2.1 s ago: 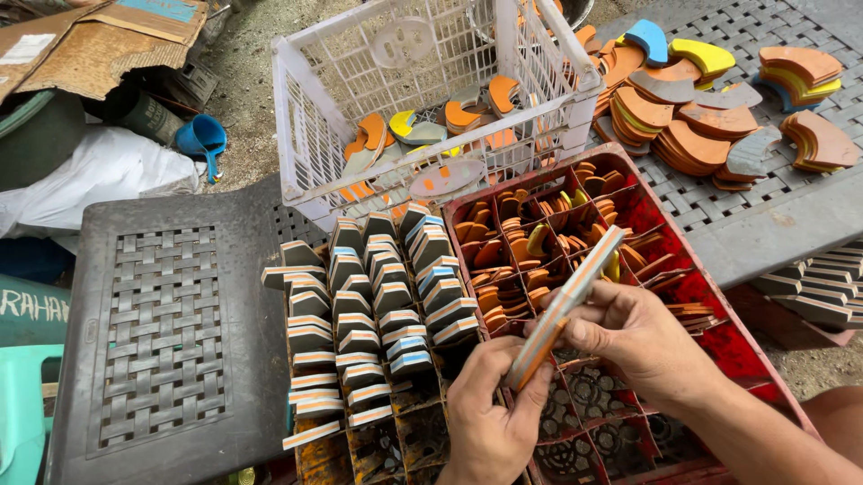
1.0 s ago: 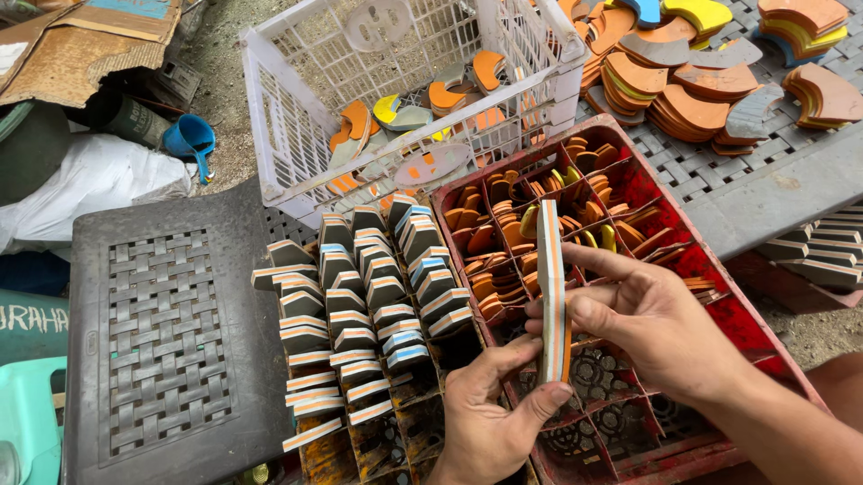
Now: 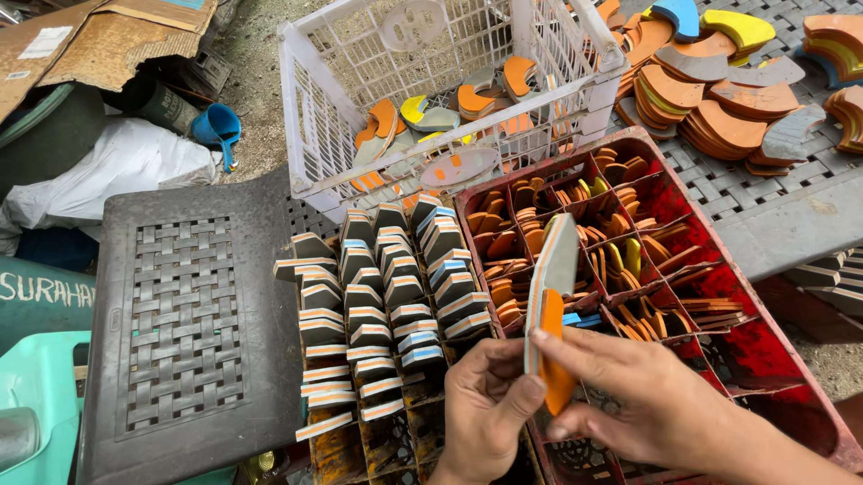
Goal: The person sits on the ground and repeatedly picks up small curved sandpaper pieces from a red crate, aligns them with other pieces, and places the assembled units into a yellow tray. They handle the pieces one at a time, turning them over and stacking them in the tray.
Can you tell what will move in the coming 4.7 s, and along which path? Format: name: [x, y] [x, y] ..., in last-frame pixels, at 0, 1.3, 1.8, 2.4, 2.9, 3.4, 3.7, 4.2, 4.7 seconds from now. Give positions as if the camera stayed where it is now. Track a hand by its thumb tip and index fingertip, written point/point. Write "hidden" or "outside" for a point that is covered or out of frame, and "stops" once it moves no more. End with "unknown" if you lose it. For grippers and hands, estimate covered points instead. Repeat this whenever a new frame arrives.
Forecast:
grey layered blade-shaped piece with striped edge: [550, 287] [596, 312] [593, 320] [616, 336] [659, 305] [589, 344] [563, 363] [627, 310] [637, 296]
orange curved piece: [556, 350] [557, 366] [565, 366] [550, 386] [514, 370] [485, 364] [483, 366] [474, 344] [546, 360]
left hand: [534, 382]/[538, 347] [540, 372]/[574, 360] [554, 366]/[596, 375] [543, 382]/[593, 380] [502, 356]/[542, 348] [449, 365]/[513, 332] [442, 364]/[509, 336] [467, 353]/[492, 311] [556, 380]/[545, 339]
right hand: [570, 429]/[547, 333] [592, 354]/[568, 323] [580, 351]/[566, 330] [599, 361]/[575, 330] [664, 310]/[626, 284] [532, 387]/[567, 350] [509, 429]/[543, 370] [578, 356]/[569, 307] [604, 320]/[576, 278]

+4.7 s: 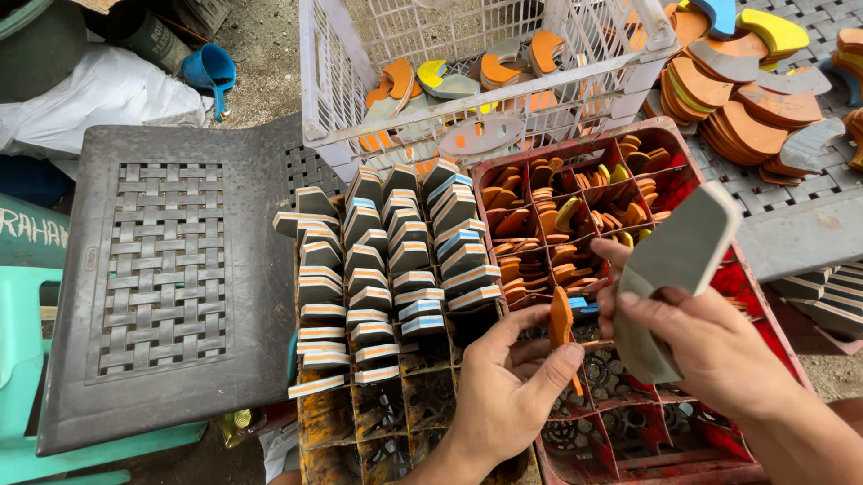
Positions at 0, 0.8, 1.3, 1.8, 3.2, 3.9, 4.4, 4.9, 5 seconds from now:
grey layered blade-shaped piece with striped edge: [663, 276] [619, 288] [664, 280] [658, 348] [660, 273] [645, 278] [623, 312] [617, 310] [614, 311]
orange curved piece: [564, 331] [567, 333] [575, 370] [581, 375] [552, 346] [562, 340] stops
left hand: [575, 352]/[562, 311] [574, 350]/[557, 309] [567, 360]/[599, 374] [570, 365]/[602, 373] [551, 337]/[571, 325] [573, 352]/[553, 313] [579, 357]/[551, 319] unknown
right hand: [626, 297]/[597, 254] [605, 308]/[592, 271] [584, 333]/[601, 276] [599, 346]/[597, 325] [636, 304]/[619, 265] [638, 301]/[612, 267] [597, 332]/[594, 299] [592, 335]/[588, 302] [591, 335]/[587, 302]

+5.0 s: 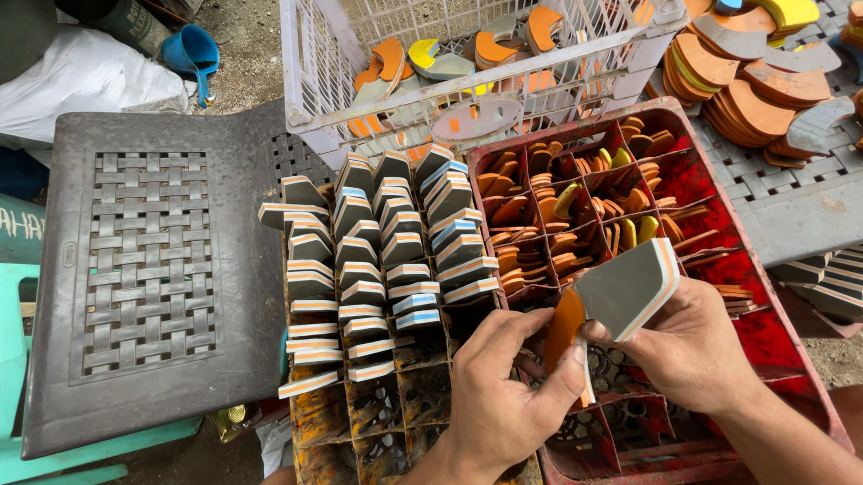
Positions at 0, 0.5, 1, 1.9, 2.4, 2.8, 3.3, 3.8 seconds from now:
grey layered blade-shaped piece with striped edge: [619, 302] [604, 294] [578, 295] [631, 297] [624, 310] [607, 322] [643, 293] [620, 287]
orange curved piece: [565, 338] [566, 334] [560, 332] [572, 350] [575, 363] [583, 366] [590, 350] [587, 352]
left hand: [579, 348]/[554, 310] [580, 344]/[558, 312] [570, 347]/[562, 321] [578, 362]/[574, 340] [562, 368]/[597, 346] [567, 368]/[599, 373] [602, 367]/[590, 326] [610, 379]/[576, 350]
right hand: [594, 326]/[589, 292] [586, 320]/[581, 288] [574, 318]/[569, 278] [584, 322]/[582, 312] [610, 355]/[568, 301] [621, 358]/[584, 327] [609, 351]/[574, 293] [610, 312]/[577, 304]

